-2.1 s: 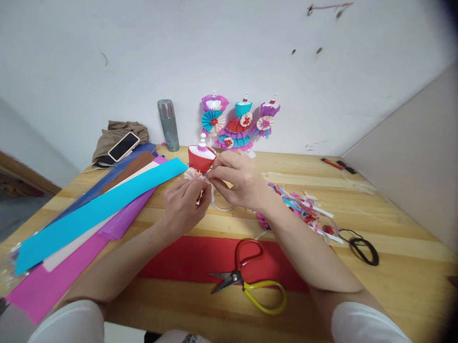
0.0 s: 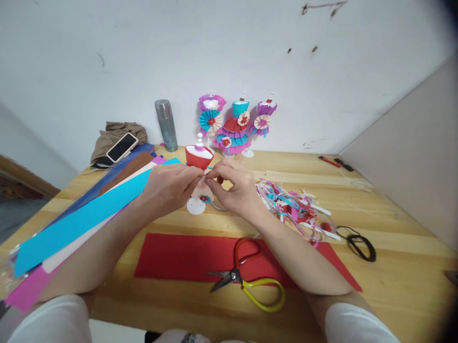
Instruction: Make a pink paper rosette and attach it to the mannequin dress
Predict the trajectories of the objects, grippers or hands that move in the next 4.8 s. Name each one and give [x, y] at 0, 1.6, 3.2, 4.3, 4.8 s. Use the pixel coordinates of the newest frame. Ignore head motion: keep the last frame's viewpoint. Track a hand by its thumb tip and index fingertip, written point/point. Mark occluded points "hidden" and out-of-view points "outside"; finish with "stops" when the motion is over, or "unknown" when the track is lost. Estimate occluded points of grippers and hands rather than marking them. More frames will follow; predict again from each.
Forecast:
scissors with red and yellow handles: [240, 277] [240, 277] [238, 281] hidden [256, 181]
small mannequin in red and pale pink dress: [199, 169] [197, 177] [194, 174] [188, 172] [195, 174]
pale pink pleated paper rosette: [202, 182] [195, 178] [194, 170] [186, 159] [194, 165]
left hand: [199, 175]/[198, 182] [181, 188]/[187, 156] [202, 176]/[201, 163] [196, 164]/[194, 157] [206, 168]/[202, 160]
right hand: [206, 176]/[206, 185] [225, 164]/[221, 166] [256, 282]/[230, 261] unknown

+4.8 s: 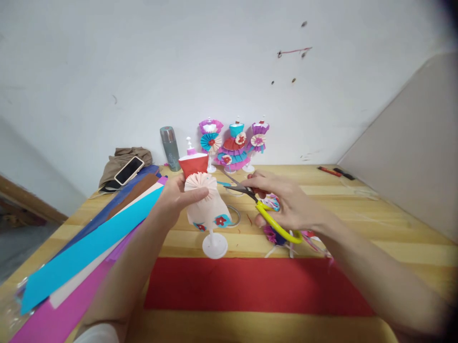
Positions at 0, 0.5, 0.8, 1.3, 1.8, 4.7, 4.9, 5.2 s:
scissors with red and yellow handles: [259, 202] [251, 195] [249, 194] [252, 194] [254, 194] [266, 199] [267, 197] [255, 192]
pale pink pleated paper rosette: [201, 187] [202, 188] [201, 189] [202, 191] [202, 191] [203, 196] [197, 187] [195, 185]
left hand: [213, 190]/[208, 182] [216, 190]/[212, 181] [217, 193]/[212, 183] [219, 196]/[212, 183] [220, 197]/[211, 184] [217, 201]/[210, 186] [206, 193]/[205, 183] [207, 193]/[203, 189]
right hand: [245, 219]/[236, 190] [241, 209]/[229, 188] [239, 208]/[228, 188] [244, 213]/[242, 198] [246, 213]/[245, 201] [257, 215]/[253, 201] [261, 212]/[257, 199] [244, 208]/[247, 195]

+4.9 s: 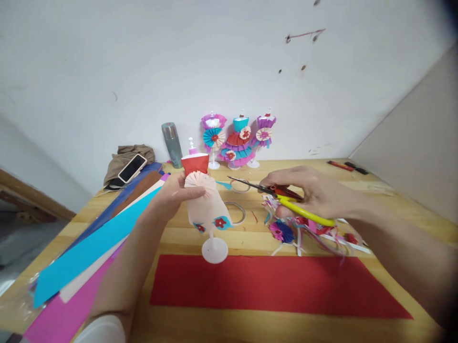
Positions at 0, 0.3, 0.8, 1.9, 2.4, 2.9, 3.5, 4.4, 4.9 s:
scissors with red and yellow handles: [277, 195] [263, 191] [255, 190] [239, 197] [239, 197] [238, 194] [262, 197] [248, 242] [242, 270]
small mannequin in red and pale pink dress: [203, 198] [204, 197] [204, 196] [207, 203] [207, 203] [206, 202] [199, 185] stops
left hand: [210, 191]/[209, 181] [210, 191]/[206, 186] [207, 187]/[205, 186] [208, 196]/[217, 182] [209, 196]/[216, 183] [208, 196]/[214, 182] [209, 185]/[202, 175] [207, 180]/[202, 165] [207, 182]/[202, 165]
right hand: [268, 211]/[264, 196] [250, 206]/[253, 193] [241, 200]/[239, 187] [232, 202]/[221, 192] [235, 199]/[216, 192] [229, 199]/[223, 194] [249, 207]/[251, 200] [244, 250]/[244, 244] [247, 272]/[236, 260]

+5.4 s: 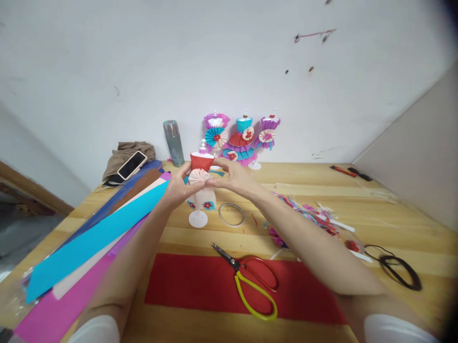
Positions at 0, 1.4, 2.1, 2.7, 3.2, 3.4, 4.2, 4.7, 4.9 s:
pale pink pleated paper rosette: [199, 177] [200, 180] [203, 189] [204, 191] [204, 191] [202, 191] [204, 193] [206, 191] [207, 191]
left hand: [210, 183]/[205, 167] [203, 187]/[201, 155] [198, 192]/[202, 163] [201, 195]/[202, 168] [200, 196]/[196, 171] [200, 195]/[192, 170] [196, 192]/[193, 197] stops
right hand: [205, 180]/[202, 165] [209, 175]/[212, 176] [210, 181]/[212, 182] [213, 184]/[215, 186] [214, 183]/[215, 182] [206, 185]/[211, 184] [212, 184]/[215, 191] [215, 183]/[216, 183] [223, 188]/[221, 182]

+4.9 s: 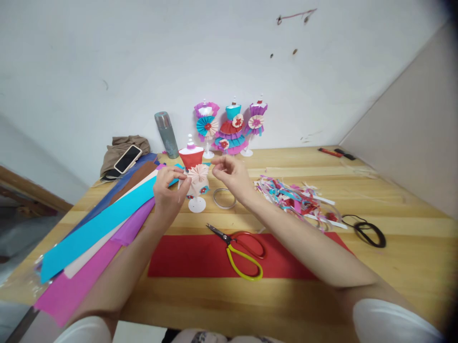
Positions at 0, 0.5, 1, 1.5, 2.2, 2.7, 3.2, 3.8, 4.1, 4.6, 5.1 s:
left hand: [188, 177]/[186, 182] [192, 186]/[183, 192] [209, 185]/[207, 188] [206, 183]/[197, 192] [203, 187]/[197, 194] [202, 187]/[189, 199] [188, 189]/[184, 203] [201, 179]/[191, 165] [201, 181]/[190, 165] [177, 174]/[167, 158] [208, 204]/[209, 207]
right hand: [212, 171]/[210, 166] [204, 178]/[208, 177] [207, 179]/[210, 181] [207, 180]/[209, 182] [207, 174]/[210, 178] [206, 176]/[209, 179] [204, 177]/[208, 180] [205, 177]/[210, 181] [206, 177]/[210, 181] [216, 184]/[219, 188] [210, 231]/[207, 231]

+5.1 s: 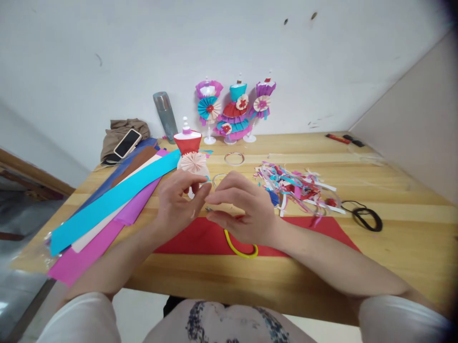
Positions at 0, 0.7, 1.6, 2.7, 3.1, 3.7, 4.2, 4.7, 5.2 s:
left hand: [207, 185]/[208, 188] [215, 209]/[218, 213] [189, 180]/[191, 174] [198, 183]/[196, 188] [199, 184]/[198, 190] [200, 186]/[200, 192] [204, 186]/[203, 192] [168, 154]/[169, 153] [187, 178]/[190, 125]
right hand: [207, 209]/[204, 209] [213, 216]/[212, 223] [205, 178]/[206, 188] [205, 180]/[204, 181] [210, 180]/[209, 184] [211, 178]/[207, 179] [210, 183]/[213, 192] [208, 168]/[211, 175] [202, 164]/[204, 174]

